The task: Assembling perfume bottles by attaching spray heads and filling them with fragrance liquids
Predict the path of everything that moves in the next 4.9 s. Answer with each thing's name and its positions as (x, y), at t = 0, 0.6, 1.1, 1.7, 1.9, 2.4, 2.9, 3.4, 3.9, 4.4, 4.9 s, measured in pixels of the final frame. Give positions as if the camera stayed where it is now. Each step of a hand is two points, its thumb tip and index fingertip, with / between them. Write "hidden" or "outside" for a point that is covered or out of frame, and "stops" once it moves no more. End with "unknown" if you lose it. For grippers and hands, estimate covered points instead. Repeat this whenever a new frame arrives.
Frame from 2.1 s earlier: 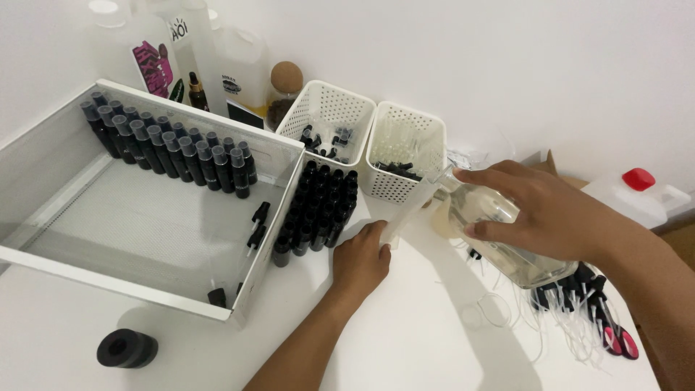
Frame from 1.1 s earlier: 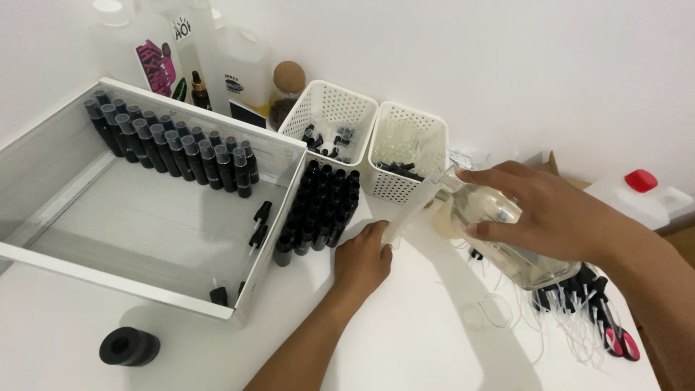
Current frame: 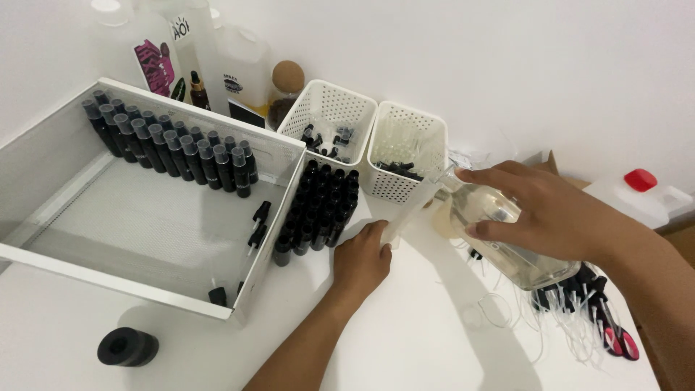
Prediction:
clear glass bottle of yellowish liquid: (505, 232) (504, 232) (492, 232) (445, 234) (438, 232) stops
plastic squeeze wash bottle: hidden hidden hidden (487, 190) (487, 190) (487, 190) (485, 194) (575, 217) (520, 262) stops
right hand: (474, 233)/(460, 174) (474, 231)/(458, 174) (471, 233)/(463, 175) (437, 247)/(463, 201) (437, 248)/(467, 205) (458, 237)/(490, 205) (471, 219)/(491, 186) (598, 227)/(609, 182) (506, 270)/(527, 221) (501, 269)/(518, 230) (507, 267)/(522, 228)

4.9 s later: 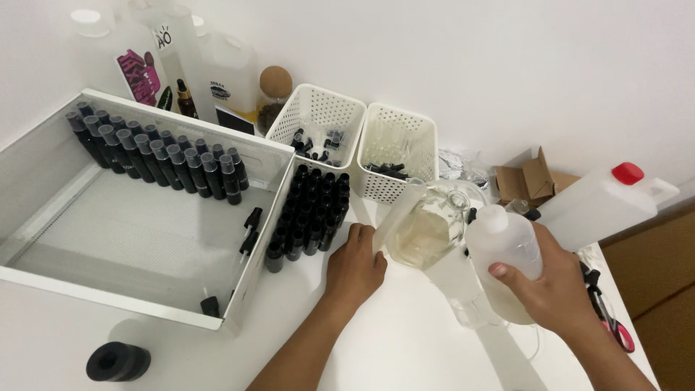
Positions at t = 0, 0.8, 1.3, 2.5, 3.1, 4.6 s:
plastic squeeze wash bottle: (506, 262) (519, 262) (521, 263) (514, 263) (522, 222) (476, 195)
small glass beaker: (475, 306) (475, 306) (475, 306) (475, 306) (475, 306) (460, 301)
left hand: (378, 255)/(372, 238) (378, 255)/(372, 237) (378, 254)/(372, 238) (378, 255)/(372, 239) (372, 251)/(371, 226) (456, 331)/(441, 282)
right hand: (498, 266)/(513, 226) (511, 266)/(528, 226) (513, 266)/(528, 226) (507, 266)/(524, 224) (525, 234)/(545, 194) (472, 333)/(468, 280)

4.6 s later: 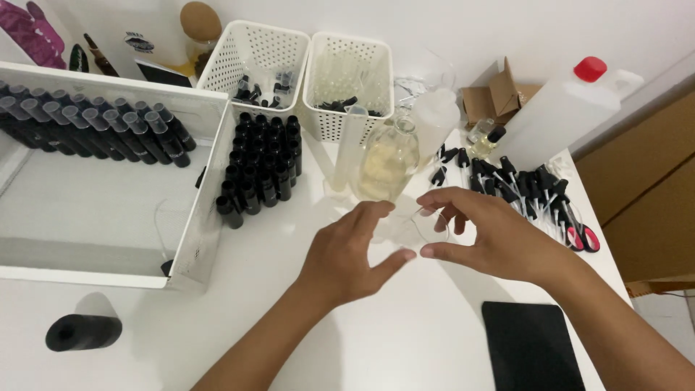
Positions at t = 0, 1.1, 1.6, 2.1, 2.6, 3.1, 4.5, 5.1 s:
translucent graduated cylinder: (347, 150) (344, 158) (405, 118) (458, 113) (456, 105) (436, 97) (426, 98) (427, 98)
small glass beaker: (417, 227) (270, 191) (311, 88) (334, 95) (349, 107) (350, 109) (344, 115) (344, 116)
left hand: (409, 254)/(391, 210) (283, 213)/(253, 175) (320, 105)/(304, 57) (340, 111)/(326, 66) (357, 125)/(340, 84) (355, 127)/(342, 87) (348, 128)/(337, 91) (348, 130)/(336, 93)
right hand: (427, 255)/(421, 204) (335, 142)/(358, 130) (410, 107)/(405, 83) (451, 68)/(429, 62) (433, 74)/(411, 57) (406, 85)/(395, 59) (399, 85)/(379, 60) (396, 87)/(378, 62)

